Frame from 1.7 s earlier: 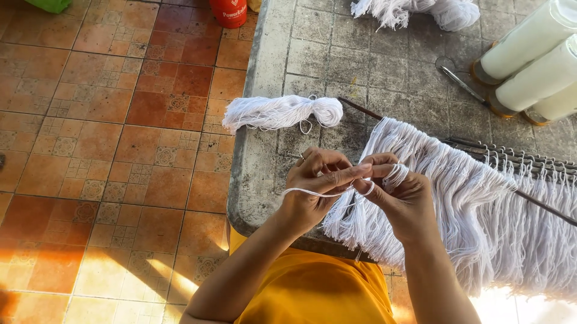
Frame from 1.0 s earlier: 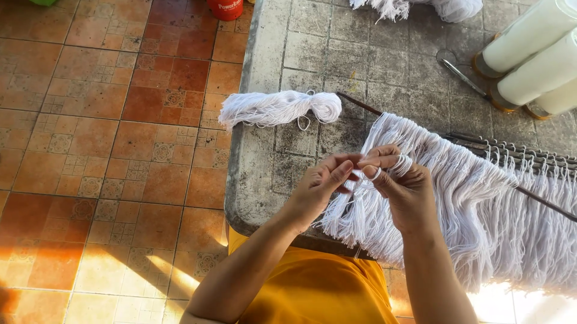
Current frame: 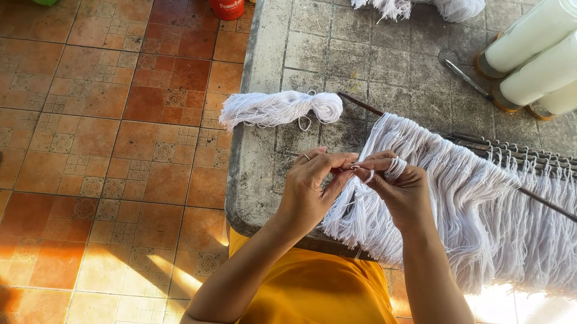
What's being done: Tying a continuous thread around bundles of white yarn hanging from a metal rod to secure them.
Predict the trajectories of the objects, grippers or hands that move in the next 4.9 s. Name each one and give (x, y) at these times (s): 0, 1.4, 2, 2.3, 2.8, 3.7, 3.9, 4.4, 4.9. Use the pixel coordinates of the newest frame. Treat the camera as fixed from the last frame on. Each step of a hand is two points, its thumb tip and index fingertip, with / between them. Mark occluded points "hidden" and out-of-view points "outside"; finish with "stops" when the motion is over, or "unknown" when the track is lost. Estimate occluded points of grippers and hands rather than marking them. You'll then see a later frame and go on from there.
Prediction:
knotted white yarn skein: (281, 108) (281, 108) (281, 108) (281, 108) (281, 108) (281, 108) (281, 108) (277, 126) (276, 125)
bunch of white thread loops: (396, 168) (378, 167) (386, 173) (389, 169) (365, 168) (368, 171) (387, 156) (389, 134) (343, 140)
left hand: (353, 170)/(355, 158) (345, 166)/(345, 169) (334, 159)/(329, 155) (335, 163)/(332, 157) (347, 164)/(347, 162) (370, 190)/(363, 177) (323, 155)/(331, 155) (309, 135)/(310, 127) (310, 130)/(308, 125)
right hand: (354, 173)/(358, 165) (362, 164)/(351, 175) (355, 173)/(354, 172) (359, 172)/(350, 174) (349, 181)/(349, 182) (391, 150)/(368, 145) (488, 132)/(481, 134) (361, 150)/(363, 151) (328, 156)/(330, 148)

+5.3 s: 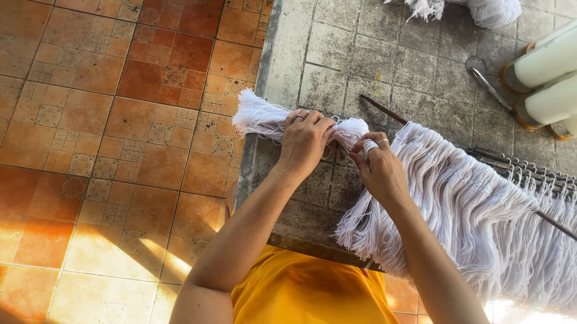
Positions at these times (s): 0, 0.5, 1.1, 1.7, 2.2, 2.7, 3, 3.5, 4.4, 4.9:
bunch of white thread loops: (370, 146) (370, 154) (445, 194) (455, 206) (411, 177) (373, 197) (371, 199) (404, 206) (382, 219) (382, 222)
white thread strand: hidden (346, 154) (403, 184) (377, 185) (344, 188) (340, 191) (340, 202) (368, 189) (359, 213) (361, 203)
left hand: (333, 130)/(332, 125) (333, 131)/(333, 126) (388, 167)/(411, 157) (313, 192)/(319, 190) (304, 199)/(301, 196) (319, 190)/(317, 192) (335, 197)/(334, 202) (347, 195)/(345, 192) (369, 200)/(367, 193) (363, 211)/(363, 211)
right hand: (351, 157)/(353, 157) (350, 164)/(353, 167) (399, 204)/(407, 201) (449, 173)/(457, 174) (397, 173)/(379, 182) (374, 174)/(357, 180) (339, 207)/(336, 203) (371, 206)/(369, 208) (349, 221)/(348, 219) (357, 219)/(355, 219)

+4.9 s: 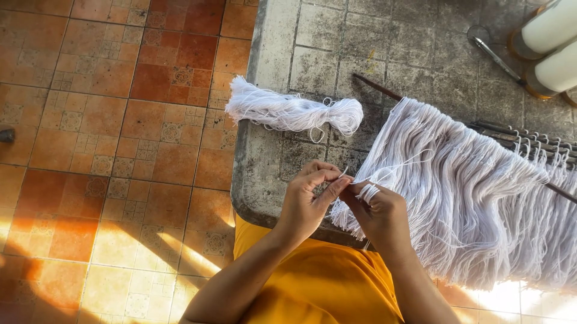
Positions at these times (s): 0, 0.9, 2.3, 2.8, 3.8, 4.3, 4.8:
bunch of white thread loops: (368, 193) (384, 180) (371, 182) (446, 180) (450, 176) (402, 137) (414, 170)
white thread strand: (344, 175) (344, 176) (350, 184) (378, 166) (331, 147) (345, 153) (311, 216)
left hand: (344, 181)/(346, 182) (348, 182)/(352, 179) (350, 180)/(352, 199) (313, 168)/(325, 178) (291, 125)/(281, 116) (327, 172)/(321, 162) (361, 175)/(355, 182)
right hand: (342, 191)/(340, 192) (357, 180)/(352, 170) (352, 188)/(340, 179) (507, 153)/(500, 161) (425, 177)/(431, 151) (354, 146)/(355, 140) (367, 183)/(370, 175)

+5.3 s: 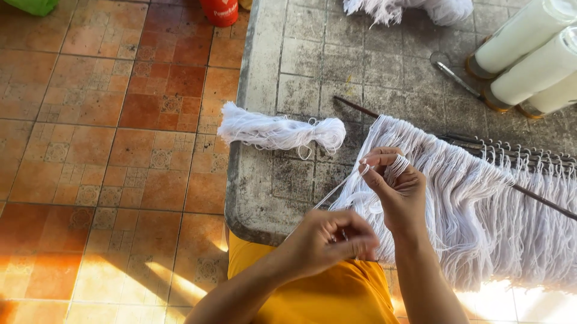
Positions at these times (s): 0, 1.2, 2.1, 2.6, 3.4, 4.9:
bunch of white thread loops: (397, 167) (385, 171) (374, 179) (376, 183) (387, 182) (377, 185)
white thread strand: (335, 190) (359, 175) (345, 184) (342, 180) (347, 186) hidden
left hand: (373, 247)/(374, 246) (350, 178)/(351, 177) (332, 178)/(332, 179) (331, 172)/(331, 174) (346, 171)/(347, 178) (379, 211)/(376, 206)
right hand: (364, 168)/(369, 167) (366, 178)/(363, 180) (355, 184)/(351, 182) (354, 186)/(349, 184) (350, 187)/(351, 184) (396, 161)/(374, 152)

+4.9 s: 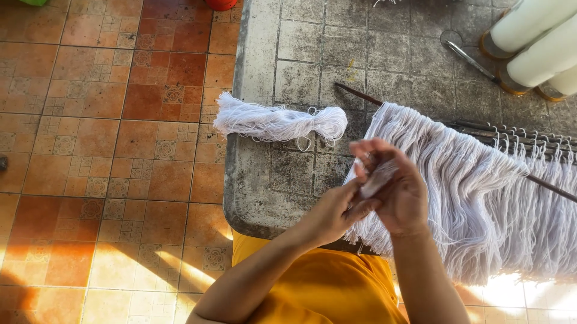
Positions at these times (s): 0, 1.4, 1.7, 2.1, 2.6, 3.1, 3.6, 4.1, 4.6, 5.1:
bunch of white thread loops: (378, 179) (385, 155) (429, 169) (435, 144) (426, 148) (361, 180) (476, 161) (353, 164) (331, 149) (323, 160)
white thread strand: hidden (342, 178) (344, 159) (335, 166) (333, 167) (326, 190) (358, 156) (319, 170) (301, 172) (301, 173)
left hand: (379, 207)/(377, 201) (343, 160)/(372, 155) (297, 174)/(309, 157) (273, 163)/(273, 160) (279, 184)/(271, 176) (318, 186)/(327, 141) (286, 164)/(290, 166) (315, 170)/(314, 171) (297, 179)/(298, 178) (289, 173)/(291, 174)
right hand: (398, 153)/(375, 143) (348, 167)/(348, 159) (409, 140)/(416, 137) (406, 151)/(412, 153) (394, 161)/(403, 158) (324, 192)/(319, 187) (443, 148)/(450, 153) (325, 175)/(324, 171) (310, 176)/(304, 153) (323, 190)/(304, 167)

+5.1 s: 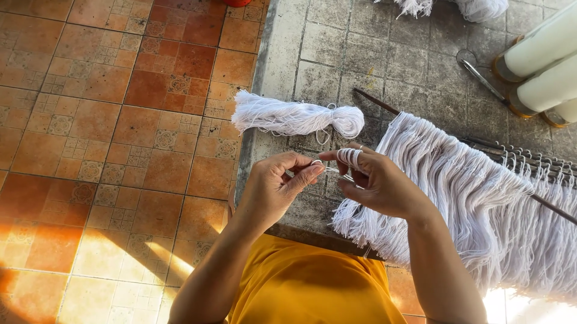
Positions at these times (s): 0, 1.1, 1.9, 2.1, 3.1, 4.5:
bunch of white thread loops: (349, 157) (402, 181) (405, 174) (403, 173) (391, 168) (382, 186)
white thread strand: (328, 168) (330, 226) (376, 176) (381, 174) (369, 180) hidden
left hand: (319, 166)/(319, 168) (373, 188)/(379, 181) (371, 174)/(367, 176) (371, 171)/(378, 173) (367, 169)/(363, 174) (403, 202)/(394, 181)
right hand: (346, 187)/(329, 163) (363, 196)/(368, 189) (374, 185)/(377, 181) (382, 181)/(380, 180) (356, 187)/(356, 177) (404, 161)/(392, 175)

